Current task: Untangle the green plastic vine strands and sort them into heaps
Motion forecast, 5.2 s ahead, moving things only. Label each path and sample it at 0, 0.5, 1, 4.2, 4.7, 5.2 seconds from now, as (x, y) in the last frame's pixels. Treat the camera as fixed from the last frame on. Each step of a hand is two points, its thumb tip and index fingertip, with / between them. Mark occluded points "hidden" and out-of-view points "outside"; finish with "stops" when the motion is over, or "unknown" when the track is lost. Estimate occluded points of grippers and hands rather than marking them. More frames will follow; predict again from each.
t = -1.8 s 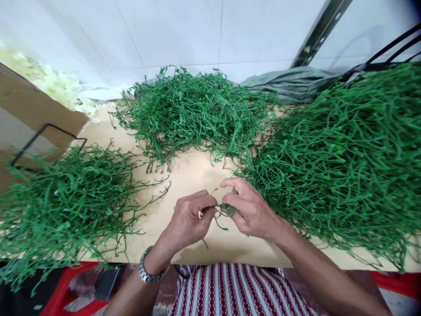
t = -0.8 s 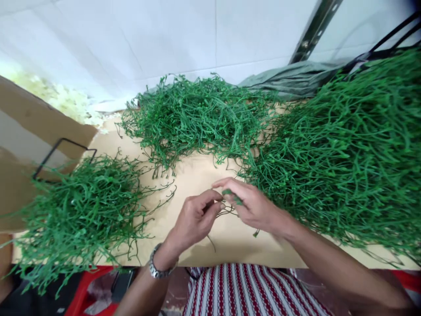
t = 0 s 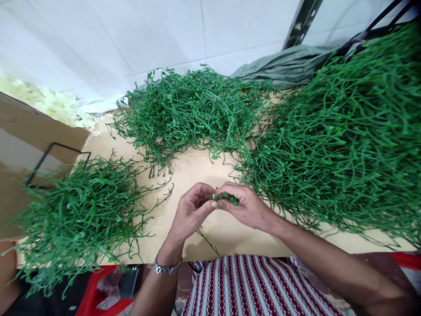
green plastic vine strand: (220, 199) (221, 206) (247, 212) hidden hidden hidden
left hand: (219, 201)/(214, 196) (216, 210)/(207, 219) (205, 234)/(190, 243) unknown
right hand: (215, 202)/(215, 203) (217, 206)/(217, 211) (239, 211)/(247, 222) outside unknown

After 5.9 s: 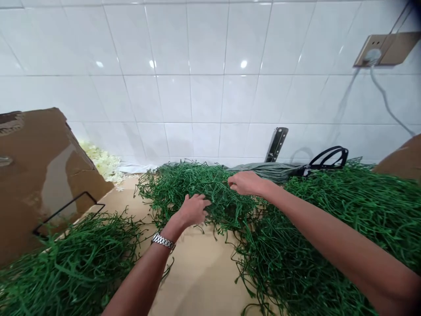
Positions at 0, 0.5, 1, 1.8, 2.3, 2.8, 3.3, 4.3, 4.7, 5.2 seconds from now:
branched green plastic vine strand: hidden hidden hidden (234, 118) (241, 176) (224, 288) (227, 294) (235, 314) (237, 315) (236, 300)
left hand: (204, 210)/(212, 203) (158, 190)/(160, 141) (177, 169)/(184, 165) (209, 188)/(210, 186) (207, 184)/(209, 185) (192, 245)/(198, 240) (210, 296)/(211, 299) (227, 309)/outside (228, 305)/(230, 315) (227, 300)/(234, 303)
right hand: (233, 186)/(232, 187) (225, 185)/(227, 188) (223, 168)/(224, 172) (253, 98)/(250, 106) (246, 159)/(252, 165) (235, 270)/(234, 283) (259, 281)/(249, 278) outside/(239, 297) (256, 310)/(245, 284) (250, 297)/(245, 288)

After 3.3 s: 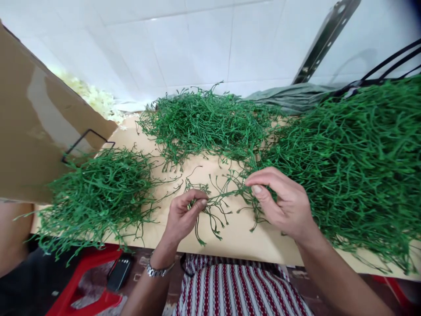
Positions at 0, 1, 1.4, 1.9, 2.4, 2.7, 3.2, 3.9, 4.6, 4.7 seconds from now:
branched green plastic vine strand: (220, 198) (227, 210) (228, 210) (229, 203) (233, 204) (233, 202) (233, 204) (233, 206) (204, 202) (227, 208)
left hand: (207, 201)/(207, 202) (221, 208)/(225, 212) (222, 206)/(223, 211) (221, 202)/(226, 204) (227, 207)/(231, 201) (227, 205)/(233, 205) (228, 201)/(233, 207) (223, 204)/(224, 215) (213, 205)/(221, 211) (221, 203)/(229, 205)
right hand: (251, 189)/(242, 187) (238, 213)/(231, 201) (246, 208)/(238, 192) (242, 201)/(237, 195) (238, 204)/(235, 203) (236, 202)/(234, 202) (237, 203)/(235, 202) (234, 207)/(229, 204) (264, 213)/(261, 219) (266, 206)/(263, 209)

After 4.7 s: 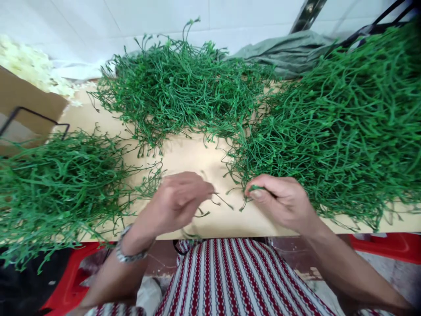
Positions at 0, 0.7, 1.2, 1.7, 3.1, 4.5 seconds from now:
branched green plastic vine strand: (210, 200) (214, 195) (200, 211) (212, 189) (217, 196) (213, 190)
left hand: (203, 196)/(213, 198) (215, 186)/(218, 181) (207, 197)/(207, 208) (212, 173)/(213, 174) (215, 188)/(216, 184) (210, 174)/(206, 174)
right hand: (256, 194)/(252, 197) (217, 191)/(220, 194) (243, 207)/(251, 215) (208, 190)/(206, 172) (212, 191)/(218, 199) (216, 187)/(215, 185)

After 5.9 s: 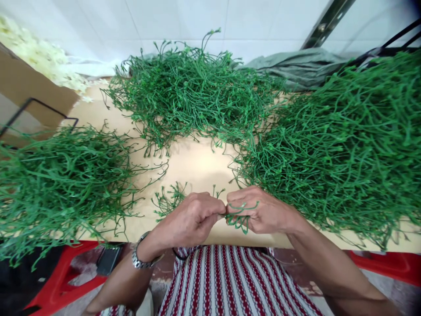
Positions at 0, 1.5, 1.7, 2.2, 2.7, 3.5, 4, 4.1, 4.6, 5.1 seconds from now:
branched green plastic vine strand: (234, 215) (230, 201) (231, 207) (243, 236) (230, 190) (232, 211) (228, 179) (229, 175) (222, 182) (209, 196)
left hand: (218, 214)/(220, 227) (221, 201)/(224, 211) (216, 205)/(218, 221) (210, 224)/(209, 241) (220, 188)/(218, 196) (215, 206)/(218, 220) (222, 176)/(217, 179) (223, 174)/(219, 178) (217, 170)/(217, 174) (203, 144)/(199, 150)
right hand: (238, 212)/(245, 224) (226, 205)/(226, 207) (229, 208)/(233, 215) (252, 229)/(258, 237) (250, 183)/(249, 188) (228, 211)/(244, 220) (233, 174)/(227, 179) (227, 170)/(222, 174) (213, 186)/(215, 192) (220, 191)/(210, 195)

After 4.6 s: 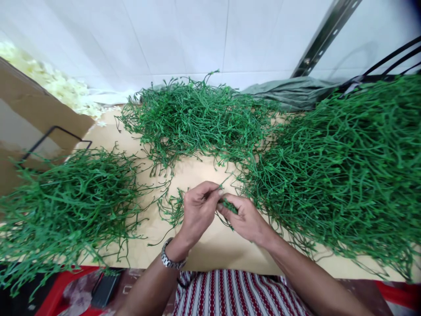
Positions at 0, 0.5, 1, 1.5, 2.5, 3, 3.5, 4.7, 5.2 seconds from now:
branched green plastic vine strand: (226, 204) (214, 218) (222, 184) (223, 188) hidden hidden hidden hidden hidden
small green plastic vine sprig: (172, 208) (172, 208) (172, 208) (172, 208) (172, 208) (185, 208) (197, 208) (196, 219) (194, 223)
left hand: (222, 191)/(221, 195) (207, 166)/(203, 171) (218, 172)/(214, 176) (216, 172)/(215, 175) (220, 168)/(215, 168) (218, 172)/(217, 170) (200, 175)/(203, 167) (203, 201)/(202, 200) (199, 199)/(200, 203)
right hand: (217, 208)/(220, 213) (225, 213)/(215, 216) (218, 183)/(216, 188) (212, 193)/(217, 196) (398, 86)/outside (242, 183)/(236, 164) (205, 190)/(214, 197) (204, 198)/(199, 198) (213, 198)/(203, 194)

